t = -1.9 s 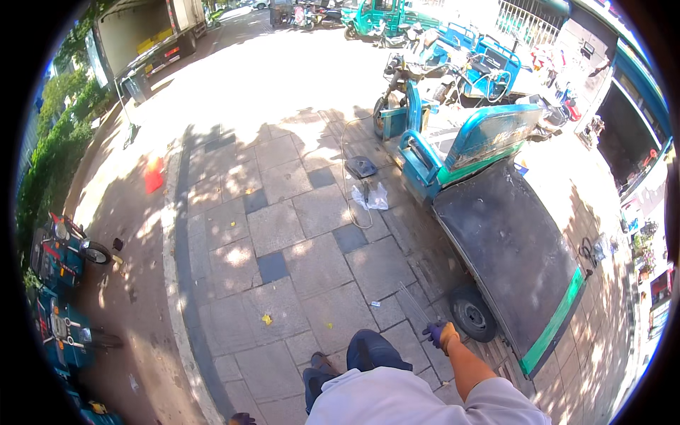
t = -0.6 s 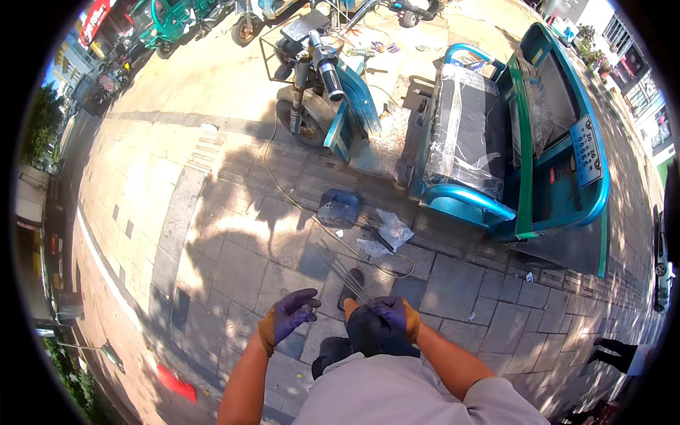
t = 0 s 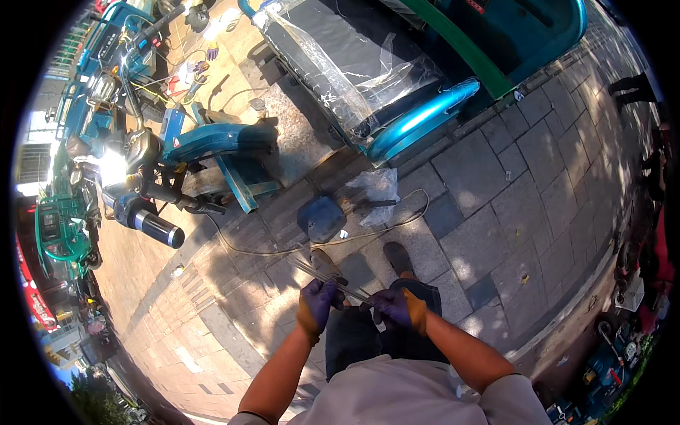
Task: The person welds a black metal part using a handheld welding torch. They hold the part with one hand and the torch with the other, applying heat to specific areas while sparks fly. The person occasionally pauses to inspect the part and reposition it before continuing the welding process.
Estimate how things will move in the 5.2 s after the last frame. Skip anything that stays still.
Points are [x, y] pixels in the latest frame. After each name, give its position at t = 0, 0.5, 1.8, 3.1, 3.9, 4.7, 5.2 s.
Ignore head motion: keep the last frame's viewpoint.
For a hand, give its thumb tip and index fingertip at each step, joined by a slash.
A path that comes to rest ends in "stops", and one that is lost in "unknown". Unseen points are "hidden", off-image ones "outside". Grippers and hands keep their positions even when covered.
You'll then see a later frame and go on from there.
black welding face shield: [321, 218] [321, 218] [321, 218] [321, 218] [324, 212] [340, 219] [322, 200]
welding torch (electrode holder): [374, 204] [374, 204] [376, 204] [434, 211] [400, 197] [405, 211] [398, 198]
bunch of thin welding rods: [331, 280] [374, 261] [375, 208] [358, 205] [360, 211] hidden hidden
single welding rod: hidden hidden hidden [420, 175] [379, 164] [378, 176] [363, 167]
left hand: [337, 281]/[345, 284] [332, 283]/[335, 282] [360, 213]/[359, 207] [362, 212]/[360, 211] [304, 216]/[293, 213] [324, 218]/[318, 216] [303, 198]/[303, 193]
right hand: [371, 302]/[368, 310] [377, 286]/[369, 286] [380, 214]/[379, 215] [411, 214]/[415, 213] [392, 218]/[397, 209] [392, 228]/[397, 226] [381, 220]/[382, 215]

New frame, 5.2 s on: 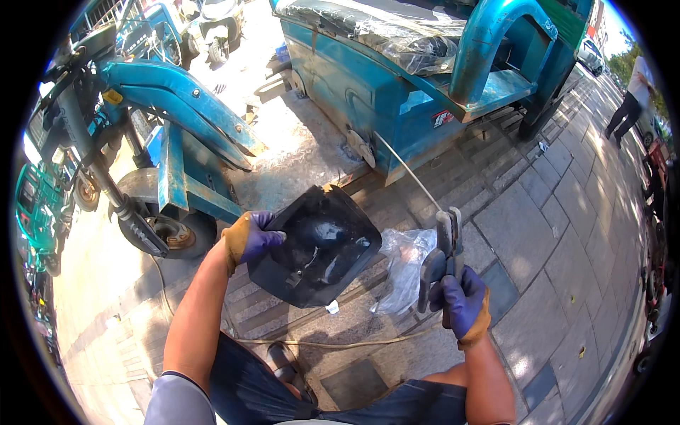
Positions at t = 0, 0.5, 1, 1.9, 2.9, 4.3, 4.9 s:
black welding face shield: [317, 246] [231, 173] [173, 150] [276, 147] [228, 134] [286, 154] [275, 166]
welding torch (electrode holder): [446, 260] [413, 247] [363, 215] hidden hidden [426, 286] [429, 312]
single welding rod: [408, 171] [381, 175] [342, 159] hidden hidden hidden hidden
left hand: [282, 239]/[283, 233] [215, 203]/[246, 186] [228, 181]/[259, 158] [263, 209]/[273, 192] [284, 207]/[291, 201] [261, 193]/[273, 185] [316, 227]/[318, 220]
right hand: [445, 279]/[441, 274] [415, 269]/[416, 260] [362, 241]/[385, 219] [365, 261]/[372, 244] [361, 256]/[362, 244] [428, 259]/[419, 268] [464, 254]/[441, 239]

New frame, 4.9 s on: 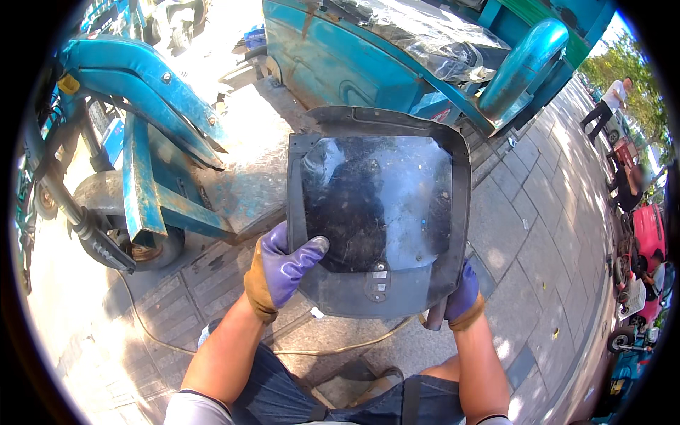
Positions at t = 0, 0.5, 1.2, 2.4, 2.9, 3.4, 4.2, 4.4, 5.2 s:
black welding face shield: [379, 212] [264, 142] [370, 200] [359, 197] [322, 166] [288, 156] [296, 156] [257, 146] [348, 191]
welding torch (electrode holder): [435, 316] [446, 263] [435, 314] [437, 315] [440, 261] [432, 257] [437, 257] [433, 257] [431, 311]
single welding rod: hidden [411, 173] hidden hidden hidden [403, 185] [414, 183] [399, 175] hidden
left hand: [325, 243]/[323, 233] [233, 191]/[245, 192] [307, 238]/[309, 230] [286, 224]/[290, 222] [254, 205]/[267, 194] [234, 199]/[250, 189] [239, 198]/[252, 188] [221, 192]/[236, 184] [280, 220]/[284, 214]
right hand: [467, 258]/[441, 243] [451, 261]/[437, 275] [439, 266]/[431, 264] [438, 261]/[430, 266] [443, 259]/[432, 271] [434, 256]/[427, 272] [438, 259]/[429, 272] [434, 257]/[426, 271] [425, 266]/[422, 265]

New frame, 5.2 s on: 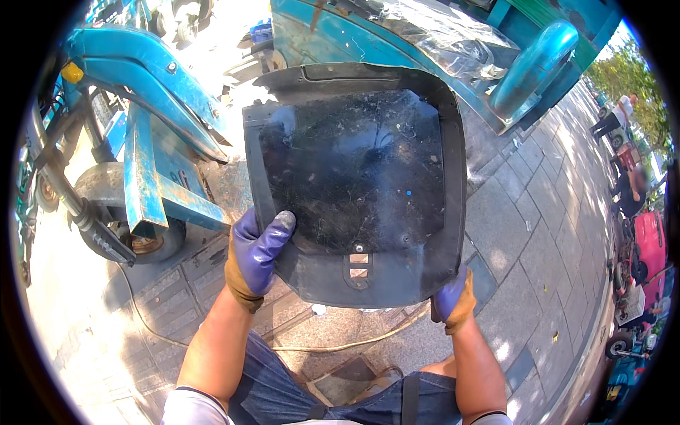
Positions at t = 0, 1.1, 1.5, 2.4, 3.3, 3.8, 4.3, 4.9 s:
black welding face shield: [356, 186] [355, 183] [316, 154] [366, 193] [346, 179] [279, 141] [345, 177] [272, 139]
welding torch (electrode holder): [436, 310] [413, 286] [406, 277] hidden hidden [395, 258] stops
left hand: [285, 214]/[289, 207] [279, 218]/[286, 206] [245, 198]/[259, 185] [289, 224]/[293, 213] [276, 210]/[280, 208] [227, 189]/[244, 177] [271, 211]/[279, 203] [229, 189]/[245, 175]
right hand: [431, 264]/[428, 263] [411, 283]/[416, 270] [401, 285]/[410, 270] [413, 285]/[416, 275] [407, 284]/[414, 269] [397, 278]/[409, 264] [402, 280]/[410, 265] [394, 276]/[405, 261]

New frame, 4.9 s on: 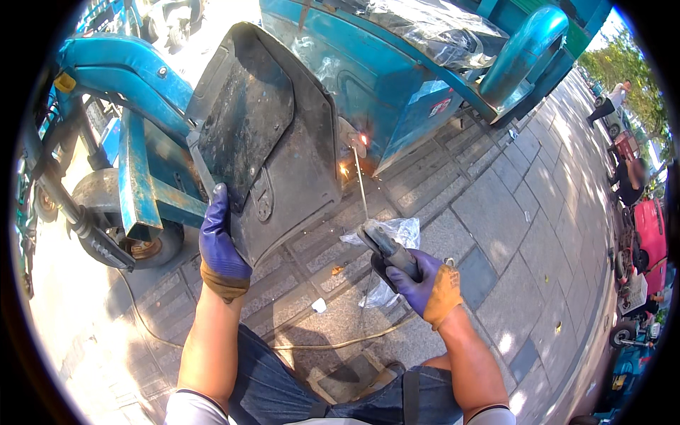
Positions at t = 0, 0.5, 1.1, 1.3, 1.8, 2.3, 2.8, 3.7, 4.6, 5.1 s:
black welding face shield: [262, 138] [343, 178] [256, 139] [294, 147] [320, 158] [297, 149] [317, 157] [352, 187] [359, 190] [270, 144]
welding torch (electrode holder): [390, 253] [390, 252] [389, 250] [398, 255] [398, 255] [399, 254] [415, 272] hidden hidden [391, 247]
left hand: [221, 189]/[238, 175] [268, 215]/[275, 205] [213, 190]/[234, 176] [226, 194]/[243, 183] [244, 198]/[260, 188] [231, 195]/[245, 185] [243, 200]/[258, 187] [279, 219]/[284, 210] [284, 221]/[287, 211] [224, 189]/[239, 176]
right hand: [391, 271]/[401, 255] [407, 271]/[411, 259] [390, 267]/[402, 253] [393, 267]/[404, 255] [397, 273]/[406, 255] [393, 267]/[404, 253] [395, 273]/[403, 258] [408, 270]/[409, 259] [412, 273]/[411, 259] [392, 264]/[405, 251]

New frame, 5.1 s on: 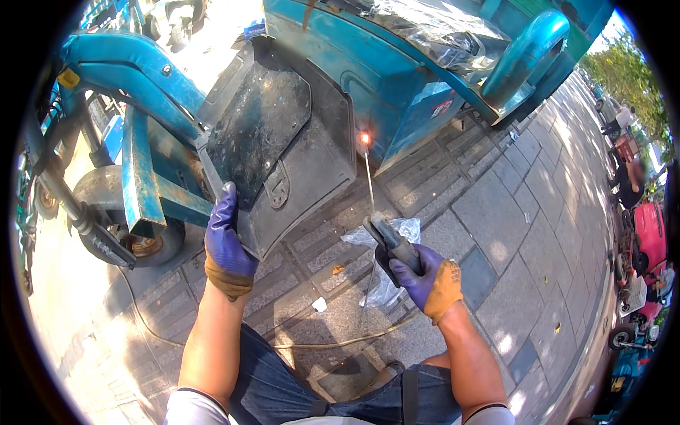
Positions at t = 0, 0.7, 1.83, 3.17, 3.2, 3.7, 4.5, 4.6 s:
black welding face shield: [274, 143] [338, 174] [344, 182] [265, 142] [260, 143] [341, 179] [255, 134] [246, 132]
single welding rod: [370, 182] hidden hidden [360, 179] [361, 179] [358, 184] [355, 193] [351, 187]
left hand: [228, 187]/[243, 175] [267, 205]/[276, 201] [273, 214]/[280, 208] [220, 190]/[239, 178] [219, 190]/[238, 177] [268, 212]/[275, 206] [215, 189]/[226, 179] [211, 191]/[223, 179]
right hand: [393, 263]/[406, 250] [398, 277]/[409, 258] [406, 273]/[407, 255] [388, 265]/[399, 249] [388, 264]/[399, 249] [393, 269]/[407, 251] [388, 275]/[395, 256] [386, 274]/[394, 255]

